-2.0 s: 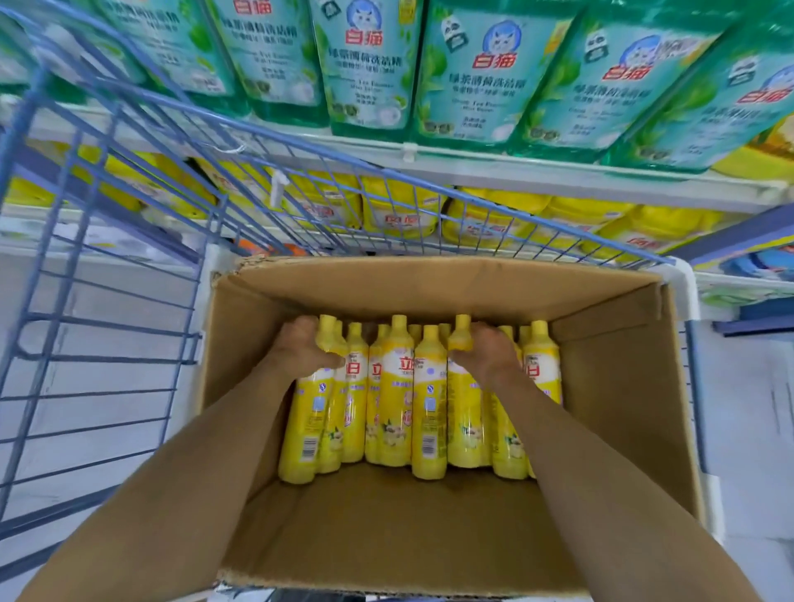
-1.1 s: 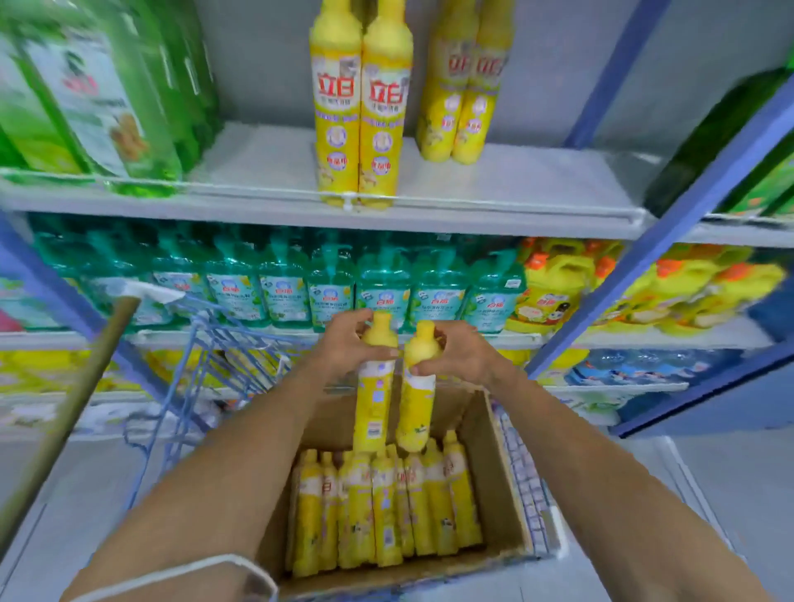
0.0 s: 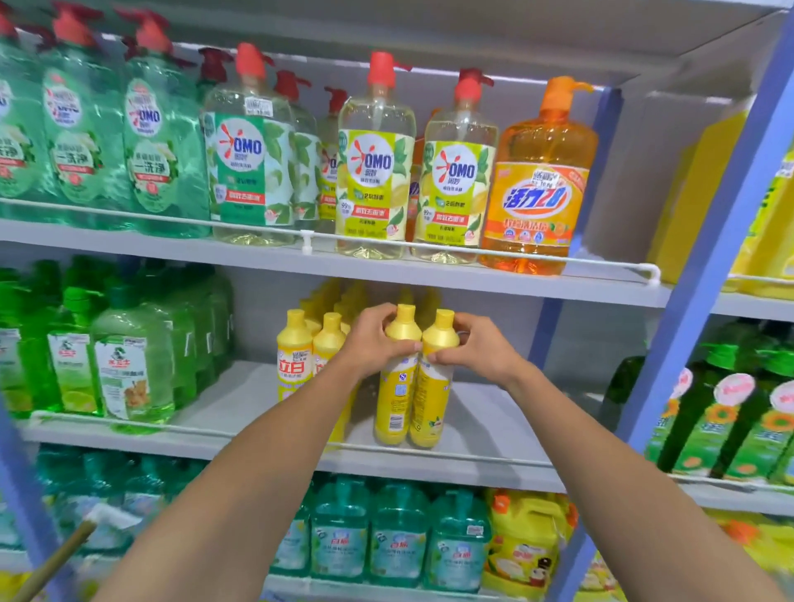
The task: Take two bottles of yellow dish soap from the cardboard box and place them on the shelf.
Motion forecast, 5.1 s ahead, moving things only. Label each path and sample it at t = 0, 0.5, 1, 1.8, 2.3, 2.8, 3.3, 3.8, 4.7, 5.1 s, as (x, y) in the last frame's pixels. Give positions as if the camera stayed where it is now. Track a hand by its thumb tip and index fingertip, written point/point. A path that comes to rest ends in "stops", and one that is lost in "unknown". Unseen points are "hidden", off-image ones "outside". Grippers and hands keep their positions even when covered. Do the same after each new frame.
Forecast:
yellow dish soap bottle: (398, 376) (399, 385) (399, 383) (401, 383) (401, 381) (400, 366) (399, 362) stops
yellow dish soap bottle: (433, 380) (432, 388) (433, 387) (435, 387) (434, 384) (431, 371) (429, 365) stops
left hand: (426, 351)/(404, 331) (413, 391)/(401, 363) (412, 419)/(395, 384) (405, 425)/(392, 393) (406, 427)/(392, 398) (411, 408)/(391, 388) (408, 402)/(391, 383) (411, 393)/(392, 376) stops
right hand: (432, 363)/(434, 335) (430, 394)/(438, 369) (418, 404)/(439, 380) (419, 428)/(435, 400) (416, 427)/(436, 405) (410, 407)/(433, 392) (410, 403)/(431, 387) (410, 396)/(432, 382) stops

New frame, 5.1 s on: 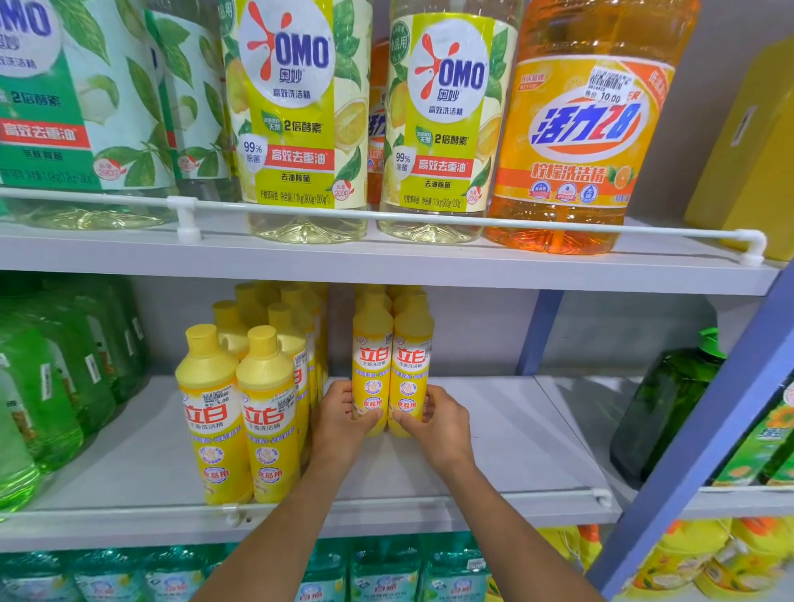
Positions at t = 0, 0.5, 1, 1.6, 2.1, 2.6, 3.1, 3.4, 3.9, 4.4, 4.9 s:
left hand: (385, 410)/(363, 387) (384, 414)/(364, 389) (395, 500)/(368, 448) outside outside outside outside outside outside outside (322, 587)/(314, 505)
right hand: (390, 411)/(414, 391) (390, 413)/(414, 391) (419, 471)/(441, 425) outside outside outside outside outside outside outside (360, 554)/(395, 496)

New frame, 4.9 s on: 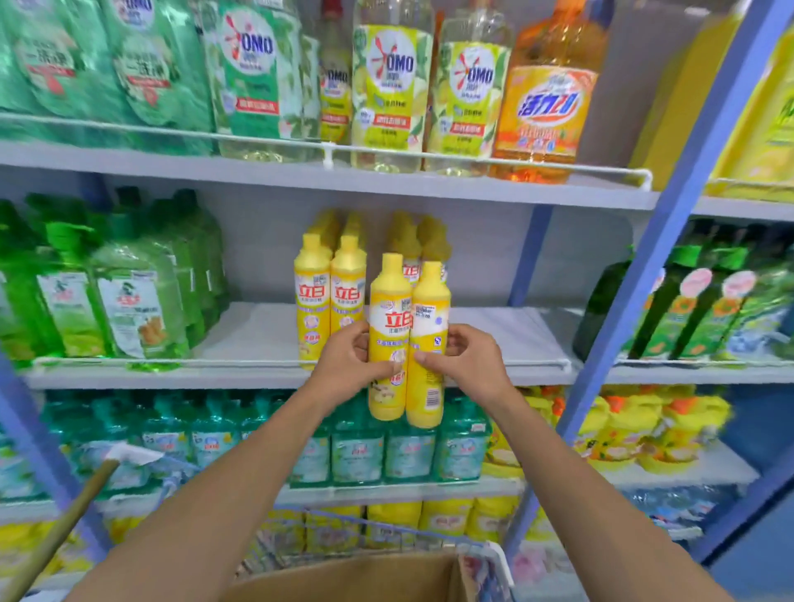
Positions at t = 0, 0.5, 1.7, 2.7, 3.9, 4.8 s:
yellow dish soap bottle: (390, 339) (419, 287) (412, 294) (410, 287) stops
yellow dish soap bottle: (428, 346) (447, 289) (443, 295) (439, 288) stops
left hand: (399, 366)/(389, 331) (424, 315)/(409, 287) (419, 323)/(398, 305) (418, 318)/(400, 302) (416, 320)/(400, 301) (418, 333)/(395, 315)
right hand: (418, 354)/(435, 333) (433, 300)/(447, 284) (430, 316)/(446, 298) (428, 315)/(439, 294) (432, 315)/(439, 295) (438, 326)/(452, 308)

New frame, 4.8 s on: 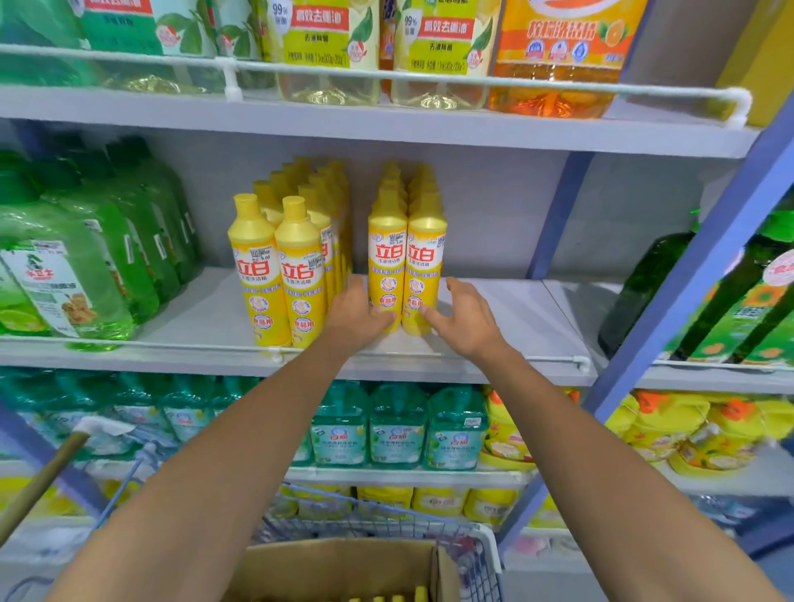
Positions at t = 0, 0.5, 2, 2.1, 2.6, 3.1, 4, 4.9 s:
yellow dish soap bottle: hidden outside outside outside outside outside outside (367, 265)
yellow dish soap bottle: hidden outside outside outside outside outside (268, 569) (419, 275)
left hand: (397, 320)/(372, 295) (311, 482)/(300, 420) outside outside outside outside (305, 456)/(299, 401) (402, 231)/(383, 196)
right hand: (420, 313)/(443, 290) (342, 465)/(375, 405) outside outside outside outside (322, 475)/(345, 422) (413, 249)/(422, 215)

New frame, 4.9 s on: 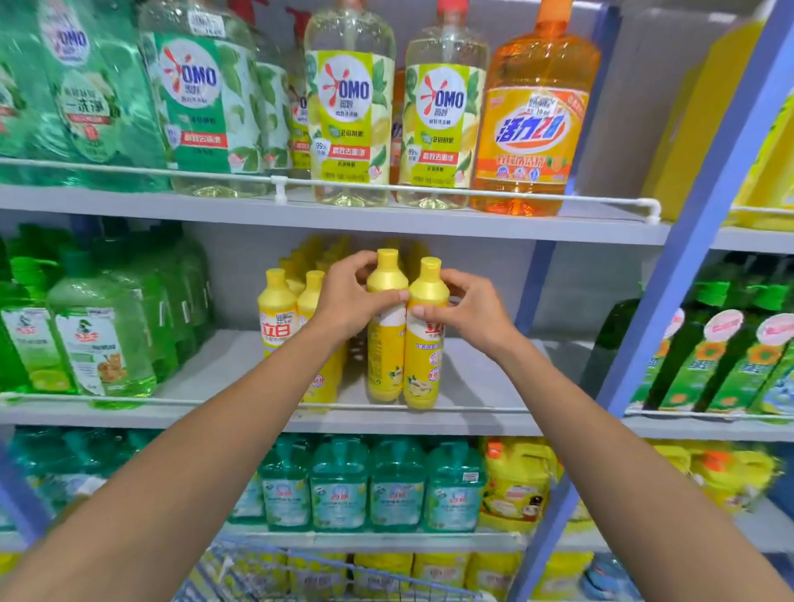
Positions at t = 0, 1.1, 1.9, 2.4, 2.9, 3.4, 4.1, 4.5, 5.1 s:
left hand: (407, 299)/(390, 271) (406, 342)/(382, 319) (396, 352)/(382, 322) (395, 354)/(383, 329) (398, 361)/(383, 331) (397, 361)/(381, 337) (395, 361)/(380, 338) (396, 363)/(379, 341) (388, 410)/(369, 378)
right hand: (416, 313)/(422, 286) (421, 347)/(430, 321) (412, 360)/(432, 336) (415, 368)/(433, 342) (417, 366)/(430, 339) (414, 366)/(428, 338) (416, 366)/(430, 338) (416, 367)/(428, 339) (425, 392)/(441, 368)

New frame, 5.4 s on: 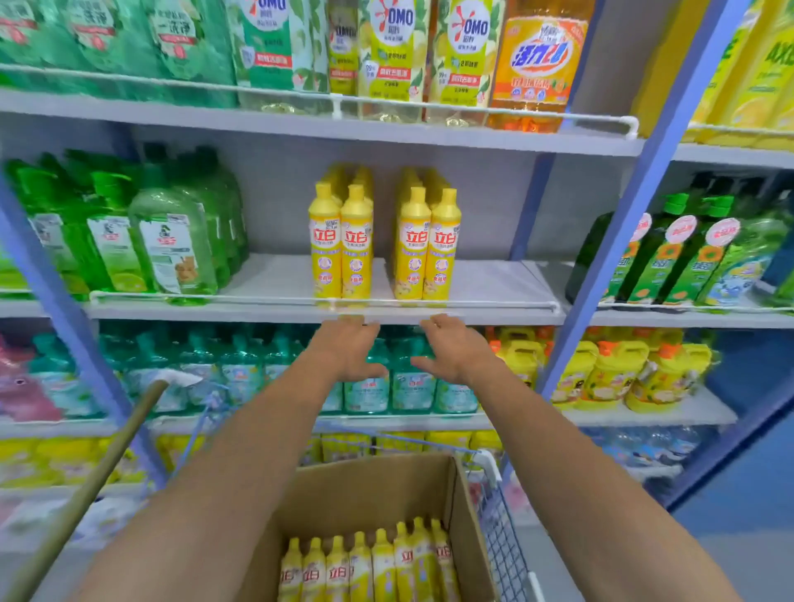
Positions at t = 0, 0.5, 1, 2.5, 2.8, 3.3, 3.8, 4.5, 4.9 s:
yellow dish soap bottle: (314, 576) (314, 576) (314, 576) (316, 576) (326, 525) (365, 377) (441, 269) (526, 226) (518, 234)
yellow dish soap bottle: (383, 570) (383, 570) (383, 570) (371, 589) (375, 546) (404, 391) (470, 287) (542, 233) (531, 242)
left hand: (387, 371)/(369, 332) (321, 536)/(304, 490) (338, 567)/(322, 536) (333, 565)/(330, 550) (341, 523)/(338, 501) (388, 362)/(385, 335) (452, 257)/(448, 238) (528, 216)/(506, 203) (518, 228)/(498, 213)
right hand: (410, 359)/(425, 325) (355, 516)/(369, 470) (367, 550)/(378, 525) (355, 583)/(365, 556) (365, 541)/(375, 509) (397, 382)/(406, 355) (465, 271)/(467, 251) (532, 220)/(527, 214) (519, 237)/(520, 218)

